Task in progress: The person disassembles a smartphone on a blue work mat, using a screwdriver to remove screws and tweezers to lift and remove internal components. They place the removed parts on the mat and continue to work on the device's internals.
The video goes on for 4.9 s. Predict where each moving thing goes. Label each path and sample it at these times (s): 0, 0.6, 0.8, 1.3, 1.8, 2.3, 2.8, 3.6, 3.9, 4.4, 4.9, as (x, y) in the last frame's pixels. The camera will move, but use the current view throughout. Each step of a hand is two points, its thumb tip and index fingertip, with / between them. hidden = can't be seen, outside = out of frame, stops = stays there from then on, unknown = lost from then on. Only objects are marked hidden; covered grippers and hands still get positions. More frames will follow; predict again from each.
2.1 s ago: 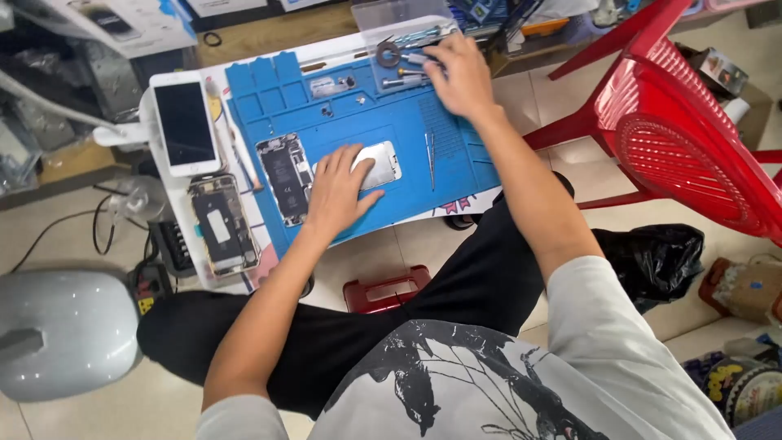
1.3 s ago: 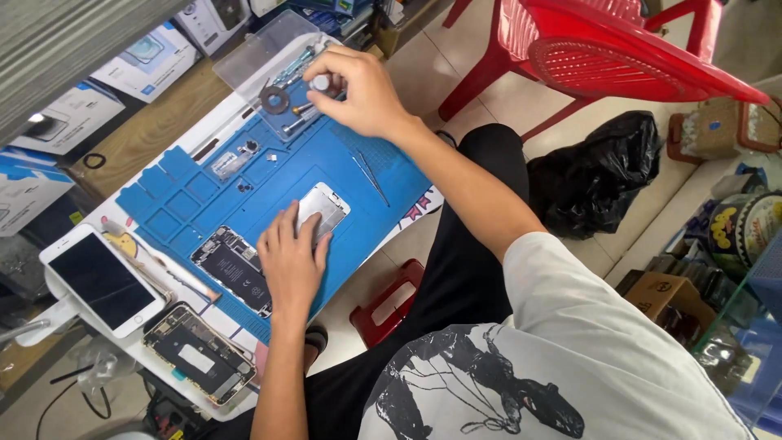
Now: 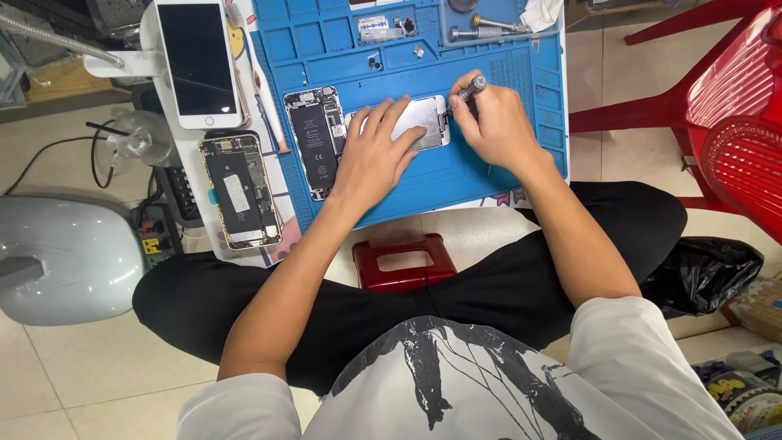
silver precision screwdriver: (468, 92) (463, 98) (466, 103) (461, 98) stops
right hand: (456, 98)/(453, 97) (447, 101)/(452, 99) (446, 107)/(451, 86) (453, 92)/(460, 93) (459, 102)/(452, 95) (467, 94)/(460, 87) (462, 87)/(453, 83) (457, 91)/(460, 82) (458, 91)/(459, 86) stops

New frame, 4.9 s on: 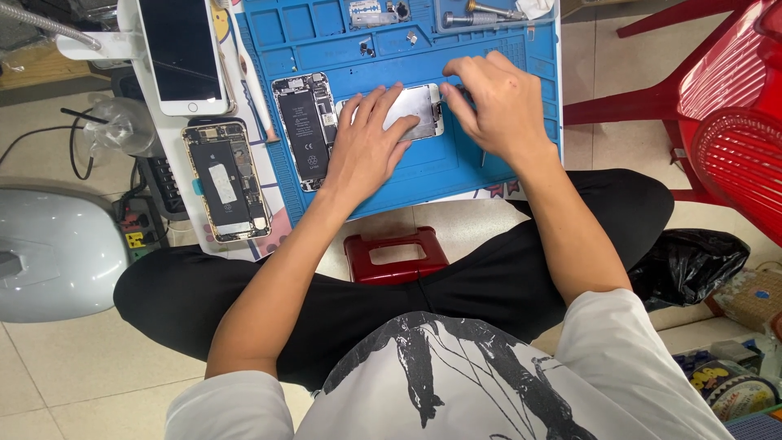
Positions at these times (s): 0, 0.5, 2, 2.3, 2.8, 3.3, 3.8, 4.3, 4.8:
silver precision screwdriver: (452, 90) (457, 92) outside outside outside stops
curved metal tweezers: hidden hidden (485, 128) (485, 128) (502, 112) (501, 115) (500, 119) (499, 122) (504, 130)
left hand: (407, 139)/(414, 120) (407, 139)/(414, 121) (407, 145)/(410, 122) (408, 149)/(410, 128) (418, 155)/(419, 134) (416, 151)/(422, 135) (414, 151)/(420, 132) stops
right hand: (446, 82)/(450, 75) (451, 97)/(450, 73) outside outside (489, 134)/(498, 106) (484, 133)/(477, 118) (474, 134)/(473, 129) (492, 135)/(488, 131) (508, 124)/(493, 118)

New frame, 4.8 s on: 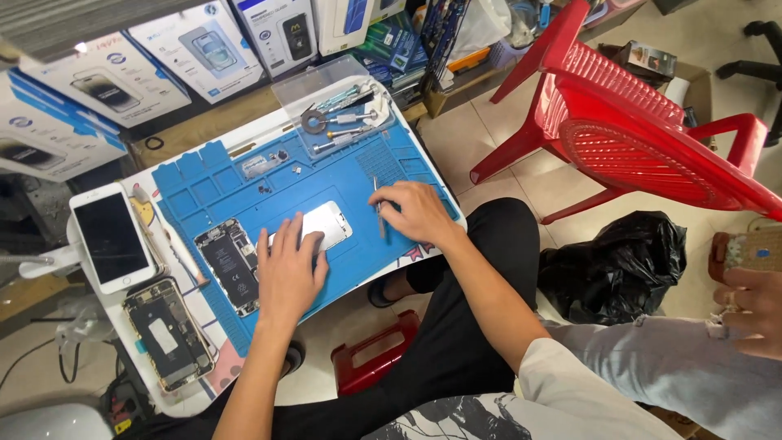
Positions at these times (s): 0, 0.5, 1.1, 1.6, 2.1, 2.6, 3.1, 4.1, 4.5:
curved metal tweezers: (380, 210) (384, 194) (376, 189) (356, 202) (353, 203) stops
left hand: (322, 253)/(320, 237) (333, 255)/(334, 241) (343, 250)/(332, 228) stops
right hand: (384, 205)/(373, 205) (370, 196)/(363, 186) (360, 192)/(366, 193) (339, 202)/(346, 206) stops

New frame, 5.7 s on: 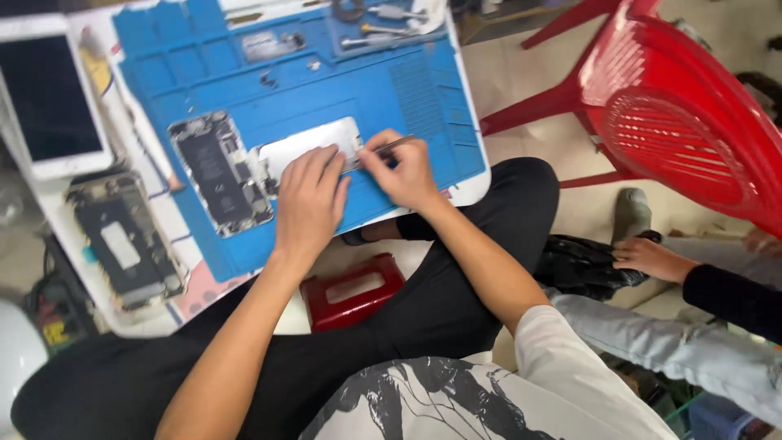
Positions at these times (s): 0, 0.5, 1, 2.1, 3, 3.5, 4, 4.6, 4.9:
curved metal tweezers: (385, 148) (388, 149) (404, 145) (374, 147) (370, 159) (364, 170) stops
left hand: (347, 177)/(342, 155) (348, 177)/(350, 172) (338, 170)/(337, 170) (316, 157)/(317, 157) stops
right hand: (359, 152)/(364, 157) (363, 161)/(364, 165) (387, 145)/(382, 141) (350, 147)/(351, 140) (341, 156)/(345, 159) (332, 164)/(335, 168) stops

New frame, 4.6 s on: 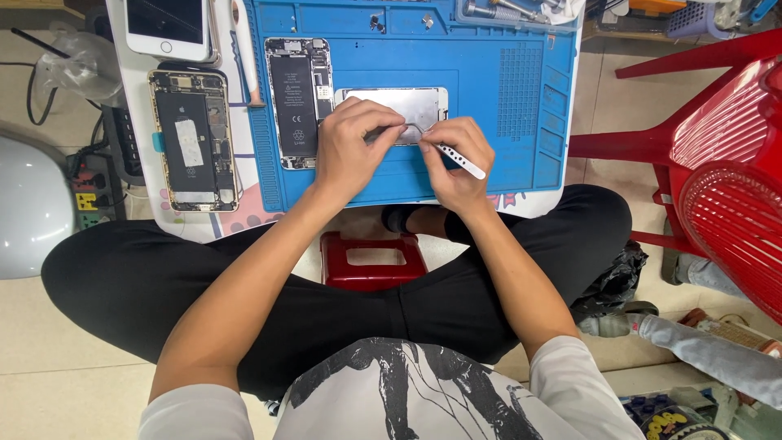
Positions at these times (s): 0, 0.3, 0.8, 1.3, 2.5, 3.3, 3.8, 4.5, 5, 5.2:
curved metal tweezers: (448, 152) (448, 152) (446, 154) (444, 153) (452, 149) (588, 140) (586, 137) (485, 134) (465, 137) (462, 135)
left hand: (399, 123)/(404, 122) (399, 124)/(403, 123) (400, 125)/(402, 124) (400, 126)/(403, 125) (404, 124)/(403, 124) (413, 142)/(410, 134) (418, 144)/(412, 133) (387, 186)/(383, 150) (396, 180)/(388, 148) (396, 179)/(389, 147)
right hand: (421, 135)/(423, 141) (421, 136)/(423, 143) (418, 137)/(418, 143) (416, 137)/(417, 144) (424, 134)/(426, 138) (570, 121)/(571, 120) (566, 123)/(565, 121) (475, 119)/(469, 104) (438, 131)/(459, 105) (431, 130)/(470, 88)

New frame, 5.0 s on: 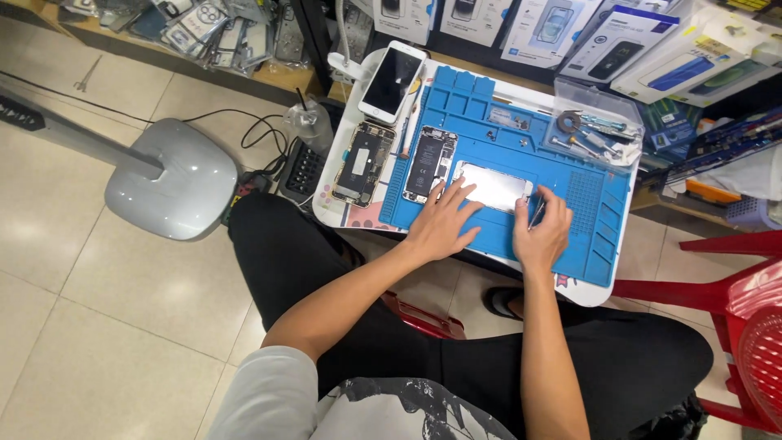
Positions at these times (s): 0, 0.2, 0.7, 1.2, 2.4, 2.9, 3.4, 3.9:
silver precision screwdriver: (595, 141) (595, 141) (595, 141) (589, 131) (549, 205) (570, 203) (572, 191) (557, 193)
curved metal tweezers: (538, 210) (535, 213) (554, 200) (544, 200) (539, 191) (561, 187) (564, 168) (564, 168)
left hand: (479, 229)/(479, 206) (479, 227)/(480, 205) (496, 231)/(510, 203) (508, 229)/(522, 197) (503, 208)/(511, 183) (497, 207)/(508, 186) (496, 210)/(508, 184) (496, 211)/(513, 188)
right hand: (519, 201)/(537, 190) (513, 203)/(547, 184) (550, 197)/(549, 173) (576, 146)/(575, 144) (537, 203)/(548, 193) (559, 197)/(567, 200) (567, 174)/(554, 186) (543, 180)/(545, 183)

